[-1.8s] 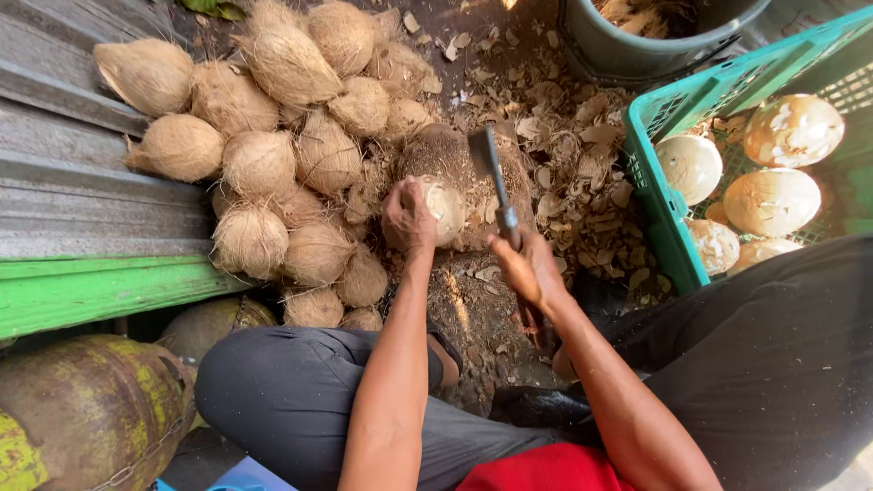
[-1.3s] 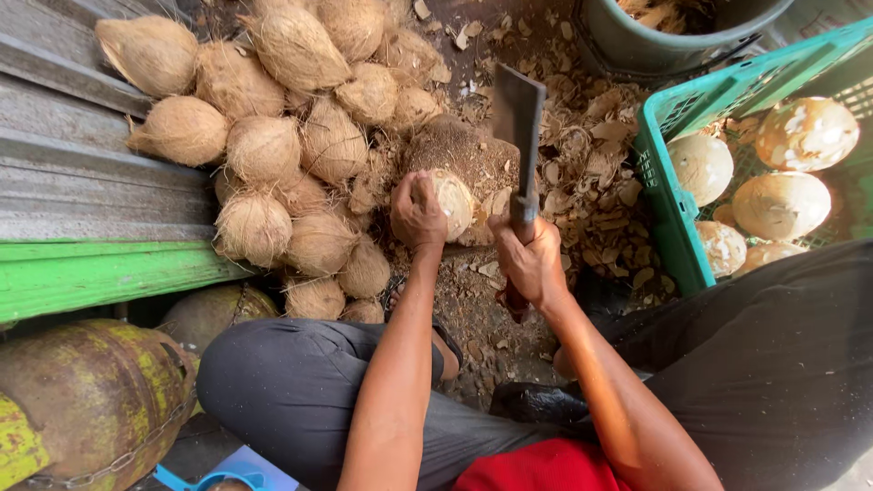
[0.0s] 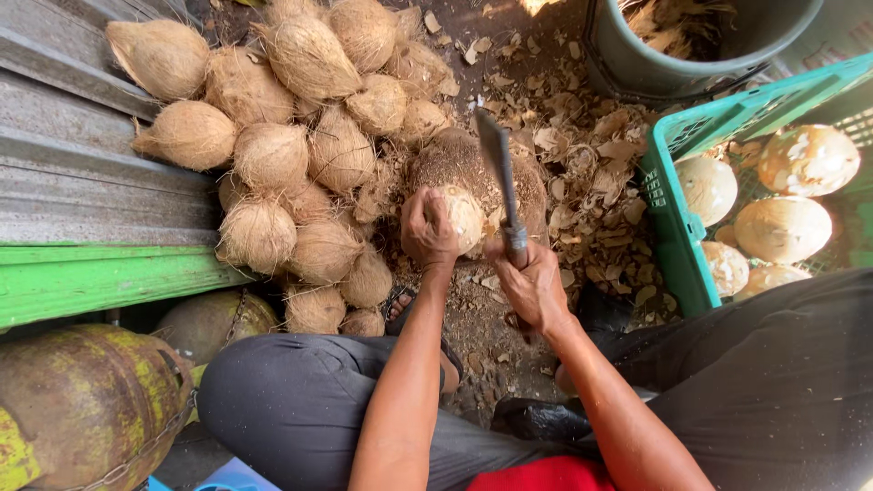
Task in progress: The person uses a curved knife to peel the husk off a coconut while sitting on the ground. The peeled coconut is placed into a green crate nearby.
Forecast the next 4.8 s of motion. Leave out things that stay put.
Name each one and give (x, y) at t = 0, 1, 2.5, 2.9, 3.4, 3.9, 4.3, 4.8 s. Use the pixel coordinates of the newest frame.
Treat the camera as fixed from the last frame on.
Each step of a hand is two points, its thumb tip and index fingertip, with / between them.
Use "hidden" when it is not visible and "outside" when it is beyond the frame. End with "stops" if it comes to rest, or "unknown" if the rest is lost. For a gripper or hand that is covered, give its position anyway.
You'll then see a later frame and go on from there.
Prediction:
pale partly peeled coconut: (450, 220) (448, 220) (439, 220) (441, 217) (439, 217) (437, 220) (436, 219) (430, 214)
curved knife with wooden handle: (513, 226) (504, 235) (501, 254) (490, 252) (520, 222) (495, 245) (487, 259) (483, 263)
left hand: (430, 190)/(428, 187) (432, 191)/(428, 188) (422, 192)/(412, 188) (433, 190)/(420, 185) (425, 189)/(416, 178) (424, 193)/(416, 187) (425, 191)/(414, 183) (426, 186)/(403, 187)
right hand: (495, 253)/(505, 272) (488, 256)/(501, 274) (486, 269)/(499, 286) (474, 274)/(492, 290) (495, 250)/(501, 264) (476, 265)/(494, 279) (470, 279)/(486, 292) (468, 278)/(480, 291)

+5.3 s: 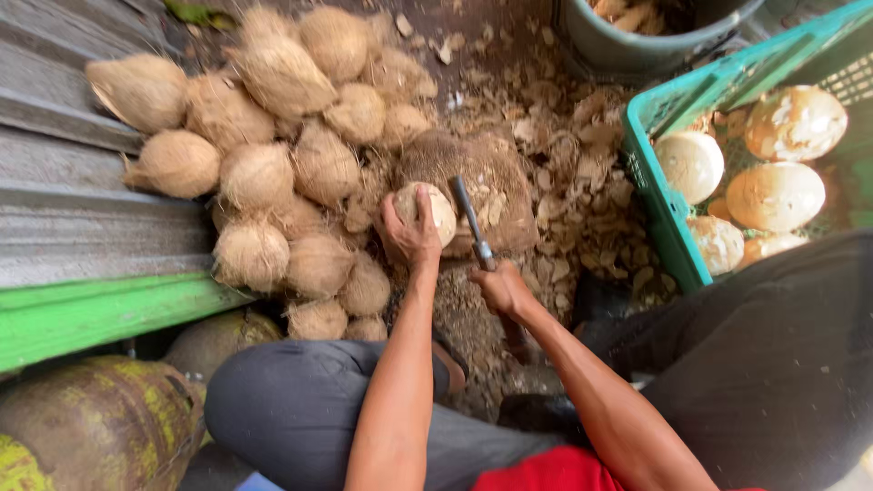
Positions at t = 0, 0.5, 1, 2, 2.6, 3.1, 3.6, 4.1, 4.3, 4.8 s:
pale partly peeled coconut: (424, 215) (415, 214) (429, 216) (454, 210) (456, 206) (441, 208) (434, 208) stops
curved knife with wooden handle: (484, 254) (495, 231) (484, 243) (505, 243) (498, 243) (521, 208) (515, 203) (517, 204) (501, 216) (507, 199)
left hand: (423, 185)/(396, 185) (427, 196)/(397, 182) (455, 210)/(401, 195) (444, 188)/(418, 196) (441, 182)/(426, 197) (423, 186)/(418, 188) (405, 179)/(401, 185) (420, 174)/(415, 184) (420, 172)/(416, 182) (417, 179)/(419, 194)
right hand: (467, 272)/(478, 286) (486, 251)/(496, 258) (473, 258)/(487, 268) (486, 262)/(497, 273) (473, 256)/(474, 267) (503, 231)/(519, 247) (493, 235)/(502, 254) (486, 225)/(494, 248) (486, 237)/(490, 250) (479, 222)/(492, 247)

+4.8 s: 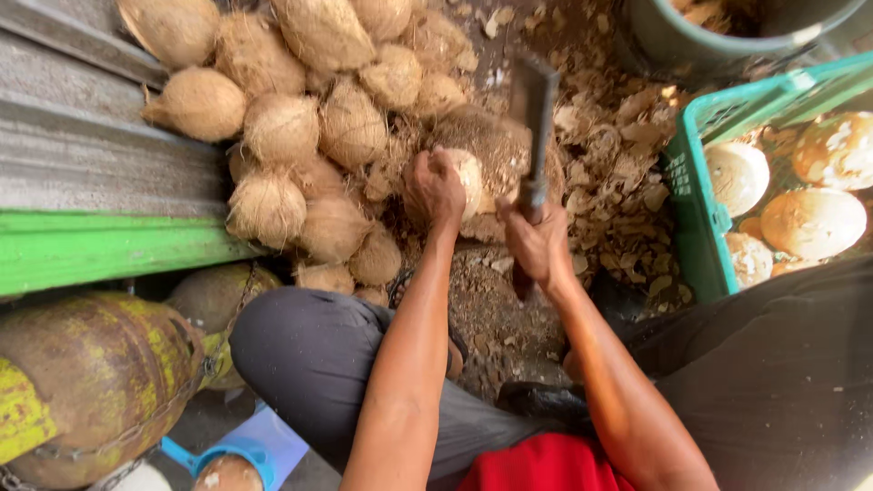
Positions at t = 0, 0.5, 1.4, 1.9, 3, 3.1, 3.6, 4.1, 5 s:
curved knife with wooden handle: (533, 185) (508, 210) (539, 209) (541, 202) (505, 217) (504, 217) (512, 214) (512, 220) (498, 225)
left hand: (440, 152)/(440, 168) (453, 149)/(422, 159) (469, 161)/(437, 153) (445, 158)/(441, 162) (453, 163)/(446, 172) (458, 169)/(445, 175) (448, 167)/(440, 171) (441, 166)/(427, 166) (438, 159)/(432, 159)
right hand: (501, 205)/(509, 232) (495, 231)/(507, 238) (526, 235)/(533, 238) (523, 225)/(535, 245) (500, 233)/(508, 248) (498, 236)/(506, 251) (504, 236)/(509, 246) (492, 240)/(502, 257) (487, 241)/(494, 256)

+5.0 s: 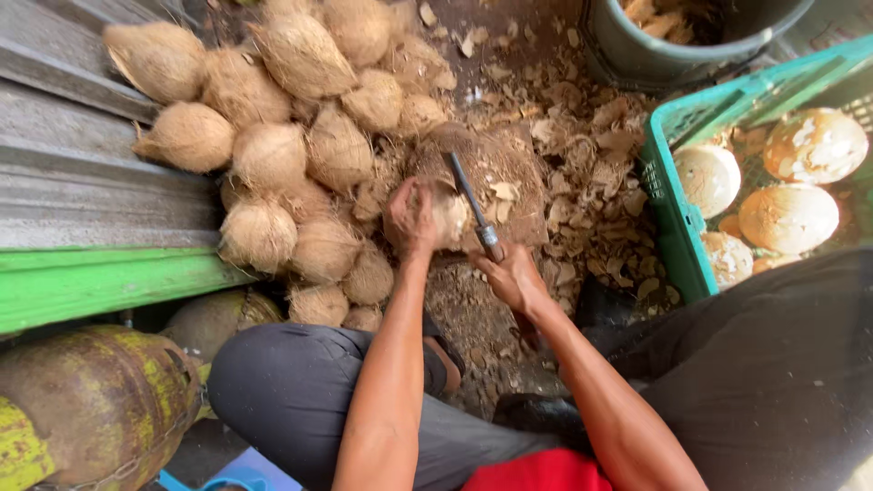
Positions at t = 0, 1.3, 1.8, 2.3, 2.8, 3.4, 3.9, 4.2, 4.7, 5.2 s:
curved knife with wooden handle: (487, 237) (490, 232) (514, 223) (489, 236) (502, 242) (498, 246) (488, 248) (496, 231) (495, 233) (511, 235)
left hand: (425, 177)/(419, 177) (436, 182)/(418, 182) (424, 171)/(419, 189) (427, 172)/(420, 197) (430, 170)/(421, 182) (429, 177)/(420, 187) (427, 167)/(410, 182) (459, 193)/(409, 166) (424, 167)/(414, 182) (428, 169)/(402, 188)
right hand: (477, 254)/(485, 268) (474, 256)/(489, 273) (497, 249)/(501, 252) (481, 256)/(497, 271) (486, 263)/(502, 276) (482, 260)/(493, 276) (475, 267)/(489, 287) (483, 252)/(492, 259) (484, 249)/(496, 259) (497, 253)/(508, 260)

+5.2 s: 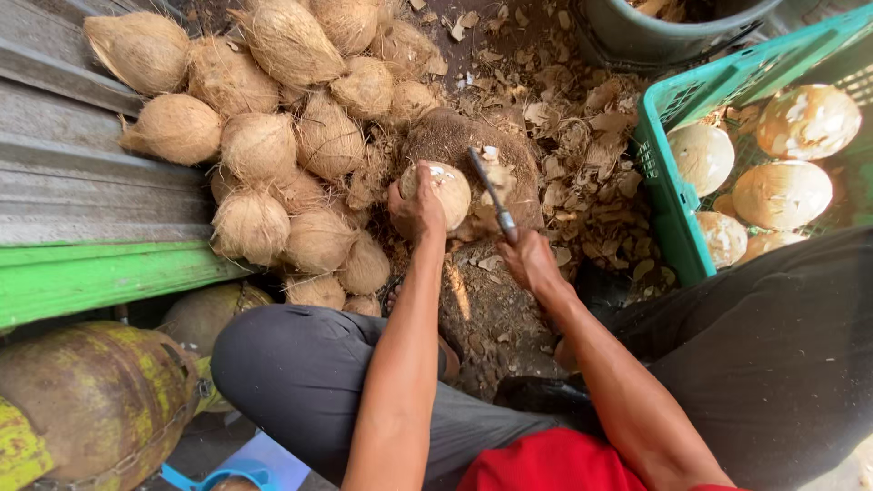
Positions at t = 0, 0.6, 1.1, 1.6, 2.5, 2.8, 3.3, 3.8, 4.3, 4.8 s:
curved knife with wooden handle: (506, 222) (513, 223) (504, 218) (496, 219) (495, 222) (492, 216) (495, 216) (494, 231) (503, 207) (501, 200)
left hand: (421, 157)/(396, 178) (427, 159)/(409, 180) (426, 155)/(403, 179) (427, 157)/(413, 176) (425, 166)/(402, 175) (428, 157)/(405, 169) (425, 165)/(404, 175) (417, 169)/(399, 183) (429, 164)/(406, 157) (433, 158)/(417, 159)
right hand: (493, 240)/(504, 248) (499, 234)/(507, 247) (492, 235)/(500, 247) (480, 239)/(502, 255) (474, 244)/(496, 256) (480, 238)/(494, 252) (483, 236)/(495, 251) (480, 246)/(491, 260) (488, 226)/(503, 240) (483, 218)/(502, 234)

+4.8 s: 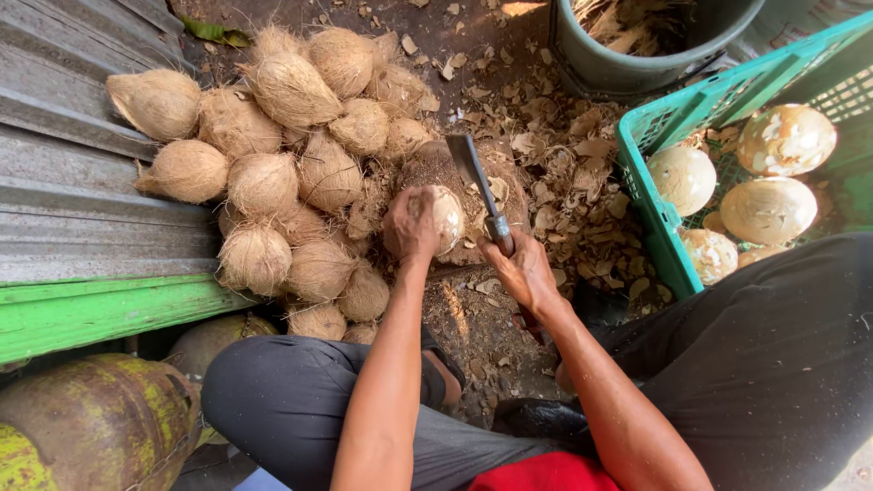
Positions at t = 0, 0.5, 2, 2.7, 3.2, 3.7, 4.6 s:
pale partly peeled coconut: (432, 218) (433, 225) (428, 228) (425, 234) (427, 229) (427, 228) (445, 223)
curved knife with wooden handle: (496, 225) (500, 225) (478, 236) (472, 251) (491, 226) (478, 255) (495, 236)
left hand: (430, 188)/(415, 189) (414, 192)/(417, 201) (404, 203)/(411, 210) (404, 207)/(413, 208) (409, 203)/(411, 208) (428, 200)/(404, 201) (460, 202)/(424, 191)
right hand: (480, 244)/(499, 258) (478, 244)/(482, 259) (463, 252)/(472, 270) (463, 271)/(474, 282) (472, 248)/(484, 266) (461, 272)/(480, 284) (479, 256)/(490, 267)

